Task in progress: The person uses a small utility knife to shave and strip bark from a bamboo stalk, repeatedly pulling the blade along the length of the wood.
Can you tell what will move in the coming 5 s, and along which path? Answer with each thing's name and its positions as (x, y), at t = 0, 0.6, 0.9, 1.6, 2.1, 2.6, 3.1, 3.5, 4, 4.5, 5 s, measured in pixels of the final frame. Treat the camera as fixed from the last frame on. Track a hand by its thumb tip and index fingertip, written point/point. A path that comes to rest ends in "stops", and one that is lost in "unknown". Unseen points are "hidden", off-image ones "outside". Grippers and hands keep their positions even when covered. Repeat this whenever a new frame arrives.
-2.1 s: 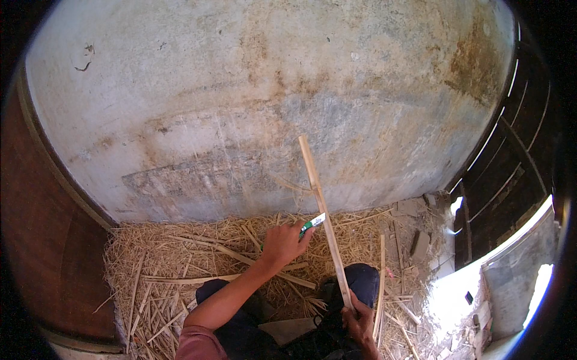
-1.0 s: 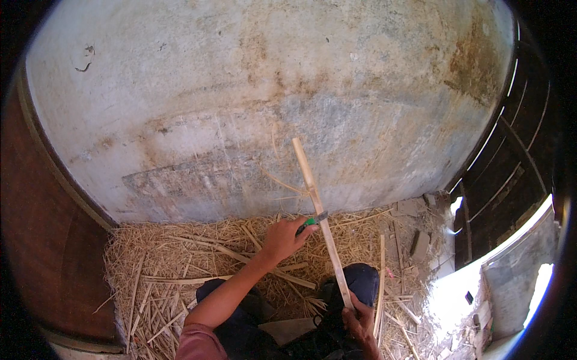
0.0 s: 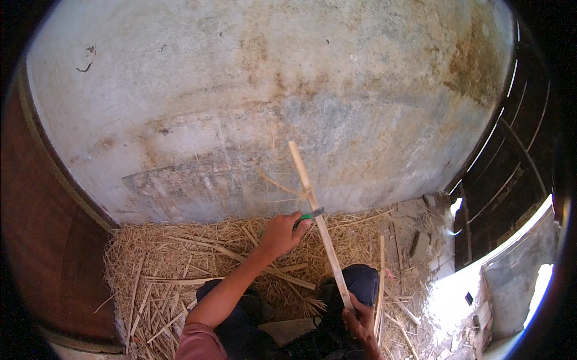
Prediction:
green utility knife: (305, 217) (305, 222) (293, 205) (301, 218) (296, 204) (312, 234) (298, 210) (302, 214) (305, 227) (315, 228) (316, 231)
left hand: (310, 222)/(301, 216) (308, 226)/(301, 219) (300, 211)/(291, 207) (305, 224)/(297, 224) (303, 214)/(295, 206) (317, 240)/(311, 235) (303, 215)/(294, 213) (307, 220)/(299, 215) (306, 230)/(302, 221) (317, 234)/(313, 224) (316, 235)/(311, 227)

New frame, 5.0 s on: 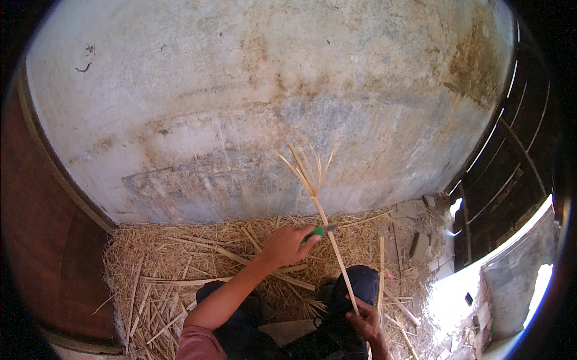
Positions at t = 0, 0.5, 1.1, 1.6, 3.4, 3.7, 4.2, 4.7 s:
green utility knife: (316, 232) (309, 229) (313, 229) (306, 216) (311, 224) (313, 226) (311, 226) (308, 219)
left hand: (316, 236)/(312, 228) (311, 232)/(306, 224) (313, 235)/(308, 226) (306, 220)/(304, 223) (313, 230)/(309, 217) (315, 232)/(310, 223) (313, 231)/(308, 222) (309, 225)/(305, 217)

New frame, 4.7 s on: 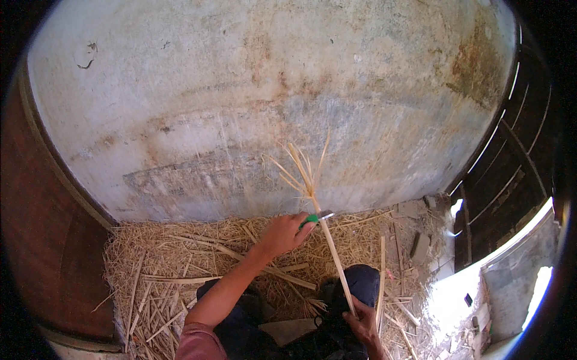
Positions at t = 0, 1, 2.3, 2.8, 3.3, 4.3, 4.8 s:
green utility knife: (310, 219) (303, 211) (309, 225) (309, 225) (302, 224) (271, 204) (266, 201)
left hand: (312, 224)/(307, 216) (306, 218)/(301, 211) (310, 228)/(307, 221) (312, 228)/(309, 222) (308, 232)/(298, 226) (293, 201)/(293, 203) (287, 198)/(288, 200)

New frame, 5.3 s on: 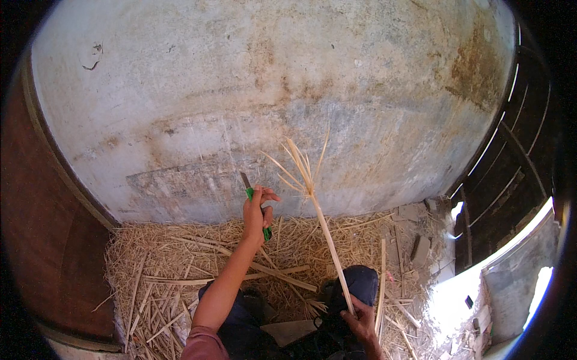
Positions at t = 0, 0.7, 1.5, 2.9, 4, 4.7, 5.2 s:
green utility knife: (255, 203) (240, 203) (268, 217) (252, 195) (367, 244) (376, 214) (364, 227)
bamboo strip with frayed end: (326, 232) (332, 232) (330, 234) (273, 233) (306, 283) (287, 248) (281, 286)
left hand: (258, 187)/(270, 192) (247, 185)/(253, 187) (281, 205)/(260, 200) (256, 187)/(266, 200) (341, 274)/(339, 263) (330, 236)/(325, 211) (333, 262)/(317, 245)
right hand: (343, 313)/(345, 295) (344, 313)/(346, 294) (346, 313)/(347, 294) (313, 304)/(315, 289) (384, 229)/(372, 225) (333, 231)/(393, 198) (343, 226)/(354, 207)

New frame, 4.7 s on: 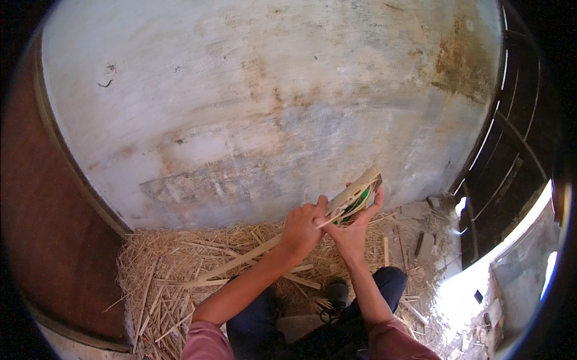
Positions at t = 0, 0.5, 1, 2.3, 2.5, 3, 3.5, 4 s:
green utility knife: (361, 201) (354, 216) (363, 226) (372, 247) (339, 274) (334, 279) (354, 268) (369, 251)
bamboo strip with frayed end: (284, 236) (279, 271) (276, 288) (292, 305) (292, 304) (295, 300) (299, 302) (300, 302)
left hand: (324, 226)/(319, 203) (326, 249)/(312, 234) (316, 265)/(299, 257) (314, 295)/(300, 287) (322, 296)/(305, 284) (322, 304)/(301, 278) (326, 296)/(314, 287) (324, 293)/(313, 298)
right hand: (321, 216)/(378, 186) (334, 215)/(344, 198) (353, 218)/(356, 209) (366, 244)/(367, 233) (327, 281)/(339, 256) (315, 282)/(327, 262) (342, 262)/(344, 253) (357, 241)/(361, 231)

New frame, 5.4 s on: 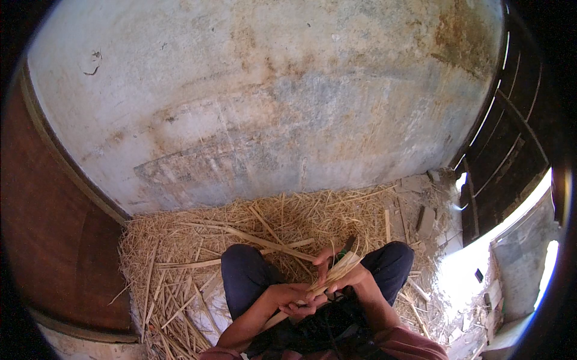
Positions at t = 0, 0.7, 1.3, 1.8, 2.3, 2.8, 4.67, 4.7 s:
green utility knife: (342, 256) (362, 235) (363, 229) (400, 224) (374, 247) (342, 250) (334, 253) (334, 253)
bamboo strip with frayed end: (302, 301) (301, 295) (310, 277) (304, 272) (306, 273) (307, 268) (308, 260) (309, 260)
left hand: (308, 293)/(311, 305) (319, 285)/(320, 296) (334, 265)/(330, 263) (319, 261)/(316, 243) (317, 261)/(313, 246) (318, 261)/(318, 246) (313, 248)/(322, 242) (314, 248)/(322, 242)
right hand: (329, 294)/(312, 258) (335, 248)/(348, 244) (339, 229)/(353, 232) (391, 214)/(393, 213) (353, 246)/(358, 244) (319, 259)/(324, 244) (338, 260)/(332, 238) (338, 260)/(333, 238)

